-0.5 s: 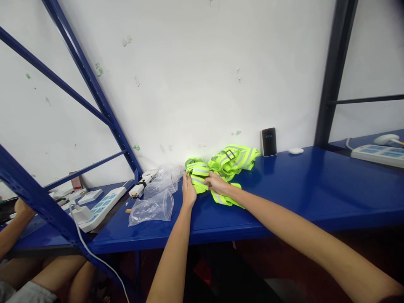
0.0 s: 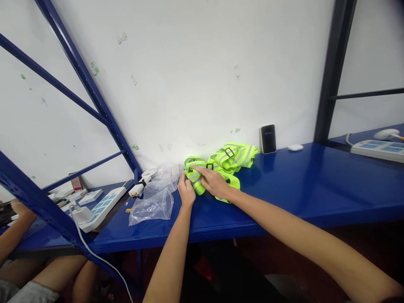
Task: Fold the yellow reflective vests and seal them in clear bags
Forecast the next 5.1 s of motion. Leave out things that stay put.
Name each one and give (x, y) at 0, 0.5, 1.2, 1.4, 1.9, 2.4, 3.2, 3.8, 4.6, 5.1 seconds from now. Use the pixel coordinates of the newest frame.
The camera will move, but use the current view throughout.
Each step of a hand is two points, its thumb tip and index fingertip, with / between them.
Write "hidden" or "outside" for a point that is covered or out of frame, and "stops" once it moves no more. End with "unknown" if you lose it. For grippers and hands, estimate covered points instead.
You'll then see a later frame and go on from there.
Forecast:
yellow reflective strap vest: (205, 182) (206, 185) (205, 183) (207, 182) (208, 183) (211, 185) (207, 182) (209, 182) (209, 183) (212, 197)
left hand: (187, 180)/(192, 173) (191, 179)/(189, 175) (194, 178)/(189, 170) (199, 177)/(192, 169) (204, 182)/(199, 178) (204, 180)/(199, 178) (193, 182)/(194, 173) (201, 182)/(194, 175) (201, 182)/(194, 170) (188, 179)/(194, 176)
right hand: (203, 179)/(192, 168) (199, 175)/(195, 176) (201, 173)/(202, 169) (204, 169)/(205, 165) (208, 166)/(208, 161) (202, 170)/(201, 177) (200, 177)/(204, 176) (201, 171)/(200, 163) (205, 167)/(197, 173) (200, 176)/(197, 170)

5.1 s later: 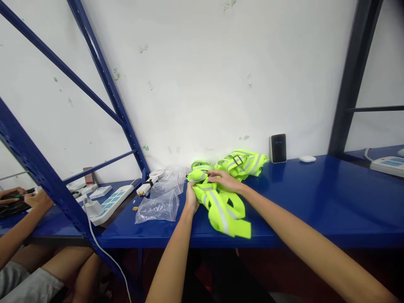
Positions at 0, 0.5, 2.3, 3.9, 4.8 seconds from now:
yellow reflective strap vest: (217, 202) (200, 212) (205, 212) (208, 200) (209, 194)
right hand: (207, 180)/(204, 174) (205, 189)/(198, 178) (219, 186)/(206, 178) (208, 191)/(209, 179) (213, 185)/(213, 170)

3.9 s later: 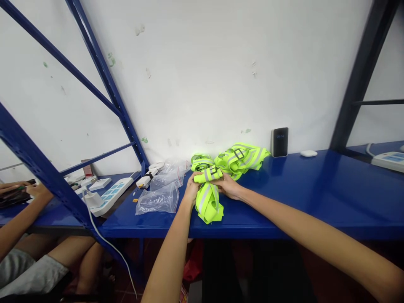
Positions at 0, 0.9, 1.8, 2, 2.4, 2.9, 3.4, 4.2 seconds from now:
yellow reflective strap vest: (208, 193) (209, 186) (207, 182) (208, 188) (206, 186) (207, 182) (213, 175) (202, 180)
right hand: (208, 183)/(209, 172) (213, 178)/(213, 163) (218, 175)/(211, 164) (216, 168)/(209, 170) (211, 178)/(210, 168) (211, 174)/(210, 166) (215, 169)/(219, 159) (206, 186)/(201, 183)

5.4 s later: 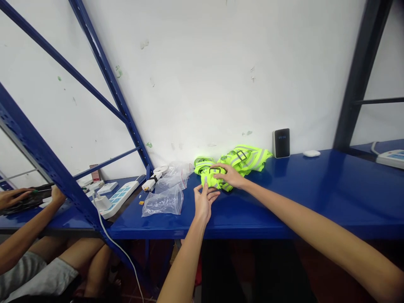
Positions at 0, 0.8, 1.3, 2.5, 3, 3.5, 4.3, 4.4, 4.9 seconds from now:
yellow reflective strap vest: (215, 178) (202, 187) (207, 185) (193, 192) (197, 192) (200, 200) (207, 204) (199, 199) (197, 198)
clear zip bag: (163, 202) (163, 202) (163, 202) (167, 202) (182, 203) (182, 207) (189, 205) (193, 199) (204, 200)
right hand: (214, 176)/(210, 170) (200, 190)/(200, 182) (205, 180)/(206, 180) (191, 187)/(194, 175) (194, 188)/(195, 178) (198, 191)/(195, 179) (204, 204)/(202, 191) (205, 198)/(204, 189) (216, 195)/(214, 193)

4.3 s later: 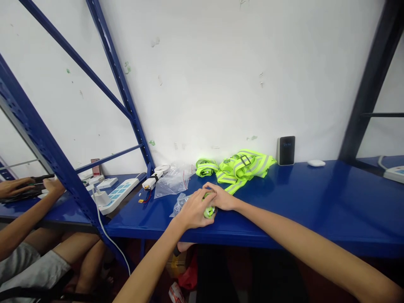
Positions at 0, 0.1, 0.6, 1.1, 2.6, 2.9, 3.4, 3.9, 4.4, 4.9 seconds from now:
yellow reflective strap vest: (207, 206) (200, 200) (198, 199) (190, 204) stops
clear zip bag: (189, 206) (193, 200) (205, 202) (198, 204) stops
left hand: (212, 214)/(217, 195) (216, 210)/(219, 196) (231, 212)/(235, 195) (215, 178)/(214, 183) (209, 184)/(210, 187) (210, 184)/(210, 187) (210, 187)/(210, 187) (209, 184)/(210, 186) stops
right hand: (205, 206)/(203, 193) (206, 200)/(205, 191) (217, 198)/(216, 195) (215, 196)/(207, 188) (212, 192)/(211, 194) (213, 192)/(213, 195) (212, 192)/(212, 194) (214, 193)/(213, 196) stops

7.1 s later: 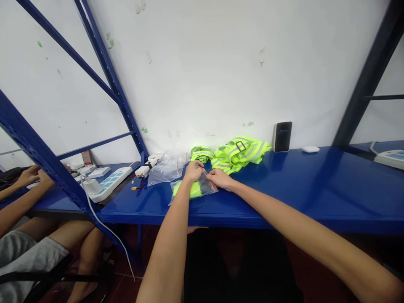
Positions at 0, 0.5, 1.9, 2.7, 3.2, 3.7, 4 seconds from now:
yellow reflective strap vest: (187, 189) (187, 189) (188, 189) (187, 189) (187, 189) (188, 190) (195, 194)
left hand: (203, 172)/(205, 167) (203, 171)/(202, 167) (202, 171)/(204, 168) (201, 172)/(204, 168) (201, 171)/(203, 168) (196, 164)/(197, 163) (190, 157)/(192, 154)
right hand: (207, 178)/(211, 183) (211, 186)/(212, 190) (211, 187)/(213, 190) (204, 181)/(207, 182) (206, 177)/(207, 179) (201, 177)/(207, 181) (202, 183)/(215, 190)

